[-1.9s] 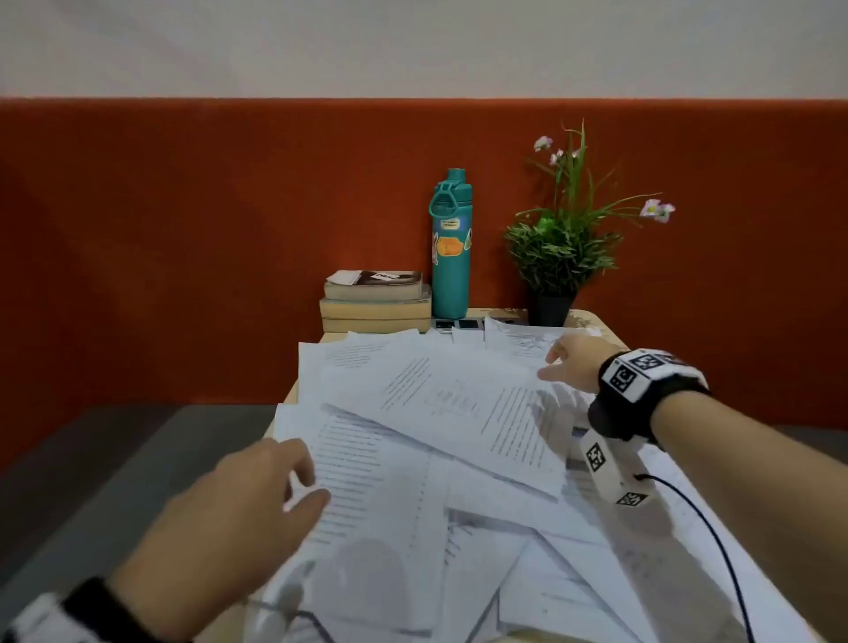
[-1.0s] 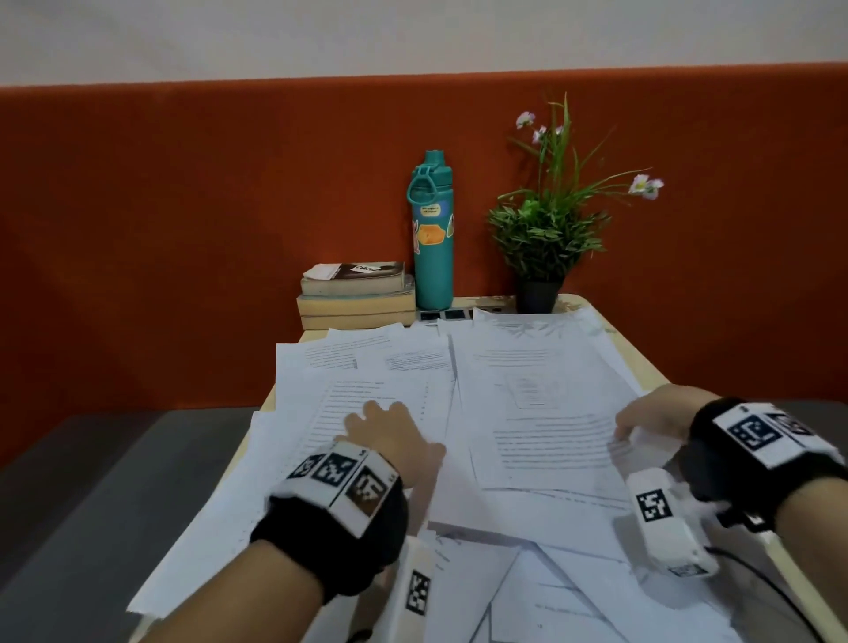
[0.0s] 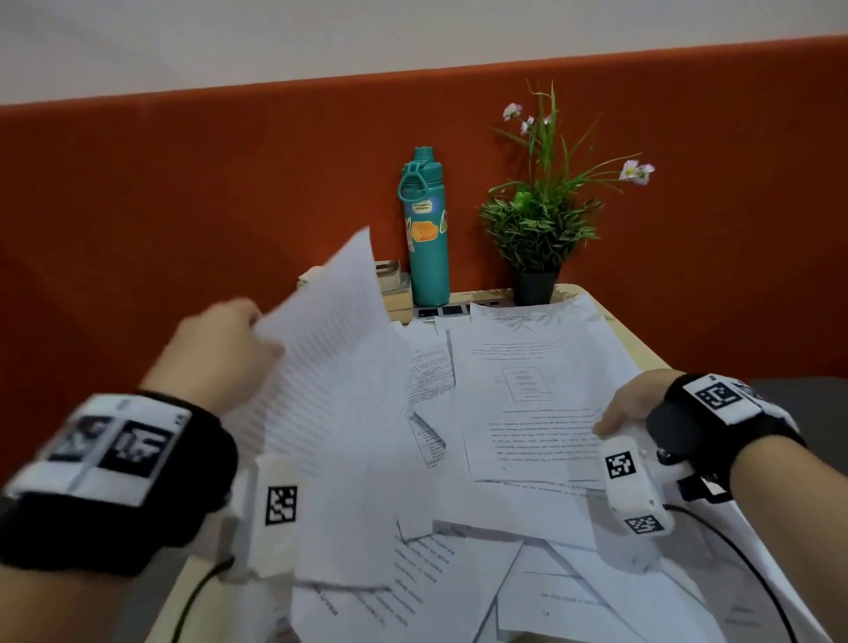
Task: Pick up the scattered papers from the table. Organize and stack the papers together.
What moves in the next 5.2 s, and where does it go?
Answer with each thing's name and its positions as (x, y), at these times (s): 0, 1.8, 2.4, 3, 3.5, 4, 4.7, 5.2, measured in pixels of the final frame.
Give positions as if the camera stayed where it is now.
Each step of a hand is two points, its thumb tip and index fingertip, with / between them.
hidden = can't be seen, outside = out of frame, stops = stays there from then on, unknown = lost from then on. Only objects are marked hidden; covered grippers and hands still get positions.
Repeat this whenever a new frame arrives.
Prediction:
stack of white printed papers: (537, 404) (538, 396) (509, 388) (510, 323) (468, 339) (496, 350) stops
sheet with printed list: (331, 411) (540, 402) (527, 396) (522, 337) hidden hidden hidden hidden
sheet with printed grid table: hidden (387, 373) (366, 378) (302, 194) (503, 349) (529, 350) stops
sheets with heading and paragraphs: hidden hidden hidden hidden hidden (393, 473) (374, 441) (373, 373)
left hand: (276, 342)/(262, 343) (330, 400)/(313, 400) (282, 384)/(293, 356) (228, 237)/(234, 224) (427, 351)/(413, 333) (356, 437)/(329, 427) (324, 422)/(315, 413) (318, 351)/(320, 351)
right hand: (601, 439)/(619, 435) (598, 415)/(599, 388) (586, 392)/(578, 360) (570, 346)/(558, 315) (533, 338)/(524, 320) (570, 364)/(570, 329) (563, 368)/(559, 347) (564, 366)/(559, 341)

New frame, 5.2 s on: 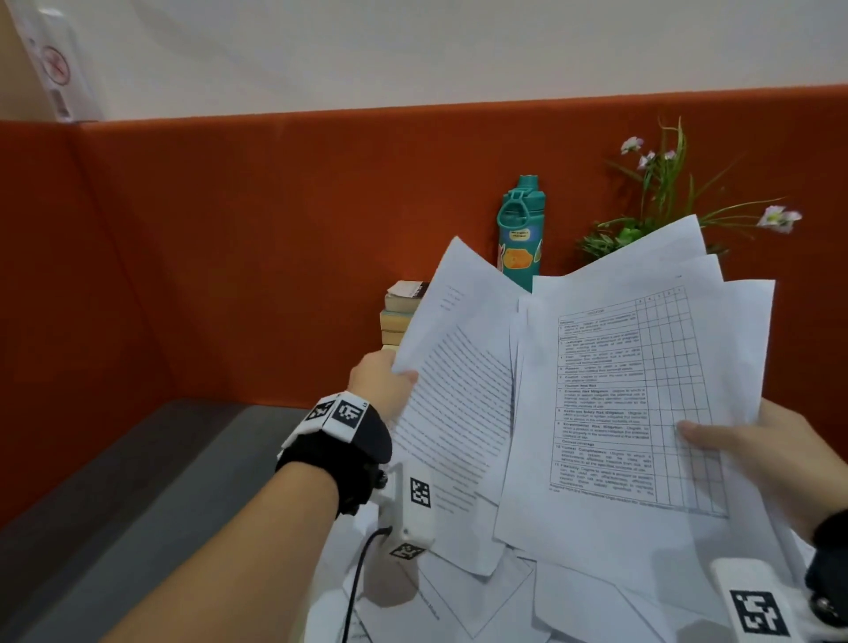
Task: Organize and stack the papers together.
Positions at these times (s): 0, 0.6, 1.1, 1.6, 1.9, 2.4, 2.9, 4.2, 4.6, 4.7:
stack of white printed papers: (636, 404) (660, 349) (604, 398) (605, 412) (618, 410) (622, 407) (631, 409) (608, 364) (607, 368) (614, 367)
sheet with printed grid table: (629, 404) (660, 342) hidden hidden hidden hidden hidden hidden hidden hidden
sheets with heading and paragraphs: (457, 398) (497, 326) (590, 405) (591, 426) (605, 424) (609, 421) (615, 423) hidden hidden hidden
sheets with outlined form figures: hidden hidden (369, 474) (435, 545) (427, 554) (437, 496) (436, 445) (587, 379) (594, 376) (597, 376)
sheets with dense text: hidden hidden hidden hidden hidden hidden hidden (373, 554) (410, 541) (413, 541)
left hand: (407, 368)/(407, 368) (419, 334)/(419, 330) (520, 401)/(508, 385) (404, 510)/(362, 481) (356, 506)/(338, 501) (397, 437)/(374, 425) (385, 423)/(375, 419) (474, 400)/(447, 389) (366, 496)/(325, 489) (349, 476)/(334, 462)
right hand: (679, 429)/(673, 399) (671, 379)/(656, 356) (633, 391)/(632, 360) (660, 415)/(653, 395) (674, 414)/(672, 384) (678, 410)/(680, 390) (686, 410)/(684, 392) (671, 383)/(668, 355) (670, 390)/(667, 361) (673, 389)/(669, 364)

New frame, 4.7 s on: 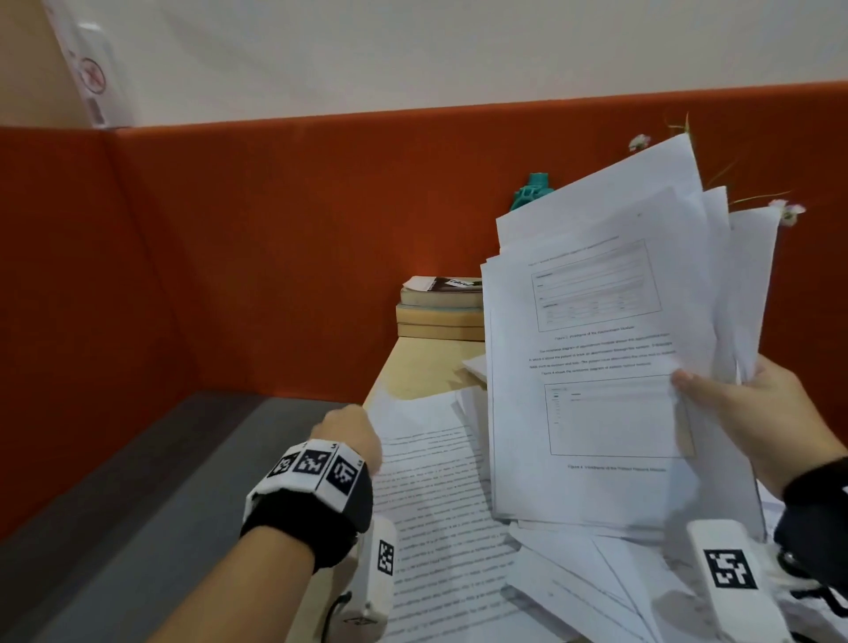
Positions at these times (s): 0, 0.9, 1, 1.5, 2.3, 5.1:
stack of white printed papers: (619, 351) (658, 356) (666, 351) (652, 354) (655, 342) (426, 414)
sheets with outlined form figures: (603, 358) (641, 362) (648, 357) (636, 360) (638, 348) hidden
sheets with dense text: (431, 510) (483, 455) (489, 417) (472, 409) (433, 202) (435, 413)
left hand: (371, 453)/(356, 440) (511, 440)/(477, 416) (484, 395)/(470, 392) (464, 421)/(455, 398) (365, 207)/(362, 200) (388, 427)/(392, 414)
right hand: (674, 370)/(671, 348) (713, 377)/(713, 354) (723, 373)/(722, 351) (710, 379)/(710, 356) (703, 363)/(695, 338) (653, 473)/(698, 480)

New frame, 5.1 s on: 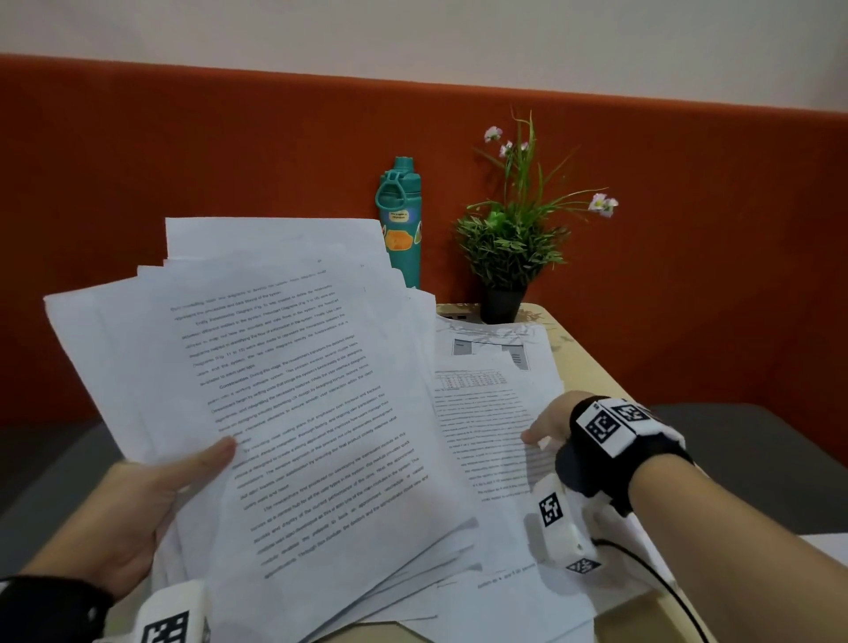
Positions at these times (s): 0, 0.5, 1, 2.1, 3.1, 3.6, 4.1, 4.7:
stack of white printed papers: (285, 424) (295, 429) (313, 423) (348, 451) (328, 429) (317, 422) (322, 427) (338, 444)
sheets with dense text: (292, 424) (309, 429) (328, 423) hidden hidden hidden hidden hidden
sheets with small table and text: (490, 464) (513, 451) (542, 434) (368, 417) (345, 402) (340, 395) (342, 399) (352, 415)
sheets with gray screenshots: (497, 347) (497, 347) (497, 347) (497, 347) (505, 412) (509, 439) (498, 436) (473, 206)
left hand: (232, 449)/(243, 430) (246, 457)/(256, 431) (265, 446)/(261, 425) (285, 385)/(308, 386) (266, 477)/(274, 440) (260, 469)/(274, 436) (257, 474)/(274, 438) (278, 457)/(283, 426)

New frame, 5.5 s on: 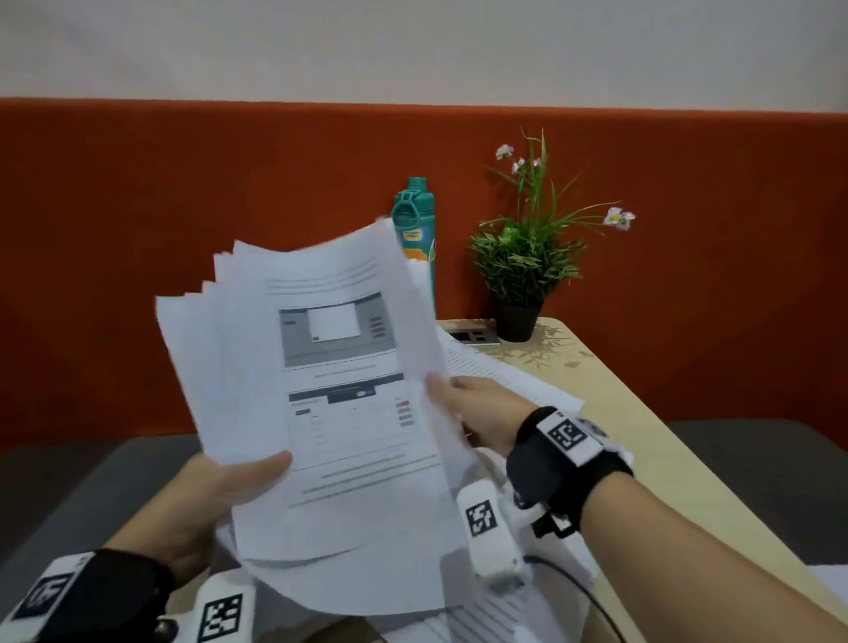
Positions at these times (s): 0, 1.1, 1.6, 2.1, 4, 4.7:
stack of white printed papers: (331, 418) (306, 417) (302, 422) (313, 426) (315, 445) (345, 460)
sheets with gray screenshots: (344, 391) (326, 399) (320, 404) (328, 406) (318, 426) hidden
sheet with diagram and text: hidden (563, 482) (646, 456) (579, 305) (506, 407) (363, 467)
left hand: (307, 472)/(308, 441) (289, 476)/(302, 455) (286, 473)/(300, 456) (293, 480)/(312, 461) (281, 497)/(294, 479) (270, 441)/(285, 442)
right hand: (426, 372)/(427, 399) (609, 425)/(611, 437) (713, 442)/(713, 443) (615, 218)/(597, 212) (539, 378)/(544, 359) (441, 426)/(445, 418)

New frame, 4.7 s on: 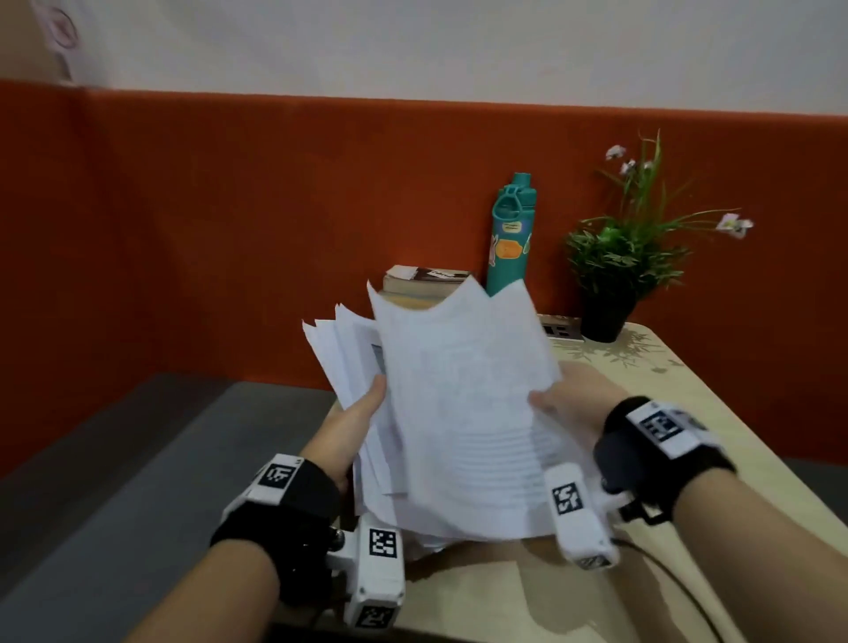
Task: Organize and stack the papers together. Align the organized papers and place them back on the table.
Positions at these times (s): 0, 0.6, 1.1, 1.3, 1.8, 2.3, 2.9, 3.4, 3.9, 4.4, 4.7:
stack of white printed papers: (444, 411) (495, 295) (552, 275) (555, 279) (560, 282) (551, 315) (571, 323) (572, 258) (535, 350) (541, 327) (539, 344)
sheet with diagram and text: (470, 411) (494, 301) (545, 303) (545, 305) (551, 311) (544, 315) (564, 323) (572, 258) (535, 350) (541, 327) (539, 344)
left hand: (390, 381)/(395, 388) (426, 342)/(427, 314) (493, 224)/(447, 215) (497, 245)/(443, 217) (475, 263)/(441, 234) (531, 178)/(502, 123) (669, 245)/(701, 139) (490, 168)/(482, 151) (437, 300)/(423, 289) (435, 296)/(422, 285) (436, 324)/(429, 302)
right hand: (532, 396)/(533, 392) (557, 302)/(564, 287) (622, 224)/(651, 226) (627, 217)/(659, 225) (654, 239)/(672, 241) (606, 296)/(619, 275) (608, 295)/(615, 283) (674, 298)/(700, 296) (648, 325)/(645, 318) (665, 311)/(664, 309) (650, 321)/(689, 311)

